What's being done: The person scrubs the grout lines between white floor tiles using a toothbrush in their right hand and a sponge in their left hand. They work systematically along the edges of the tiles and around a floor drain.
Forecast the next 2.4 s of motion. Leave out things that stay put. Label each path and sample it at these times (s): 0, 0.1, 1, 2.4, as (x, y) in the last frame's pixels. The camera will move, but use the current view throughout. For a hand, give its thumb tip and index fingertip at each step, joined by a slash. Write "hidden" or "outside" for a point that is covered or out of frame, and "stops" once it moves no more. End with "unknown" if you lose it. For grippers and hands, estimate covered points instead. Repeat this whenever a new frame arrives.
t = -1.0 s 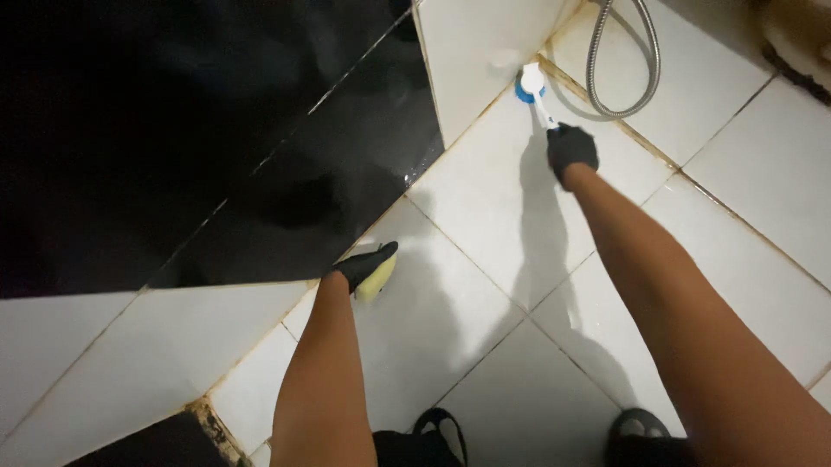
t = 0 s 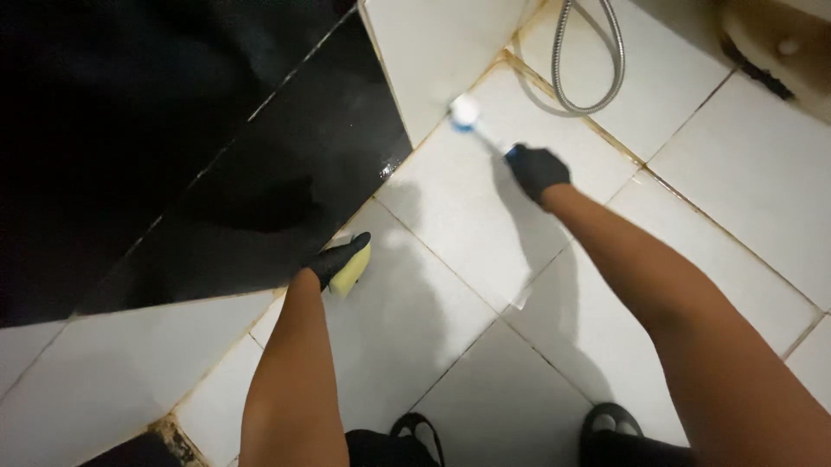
white and blue scrub brush: (483, 134) (476, 131) (660, 183) (557, 329)
yellow and green sponge: (349, 270) (351, 267) (367, 266) (443, 324)
left hand: (347, 228)/(352, 246) (364, 232)/(359, 249) (397, 246)/(371, 249) (468, 341)/(434, 279)
right hand: (513, 147)/(520, 156) (506, 152)/(512, 150) (682, 220)/(689, 230) (604, 361)/(611, 338)

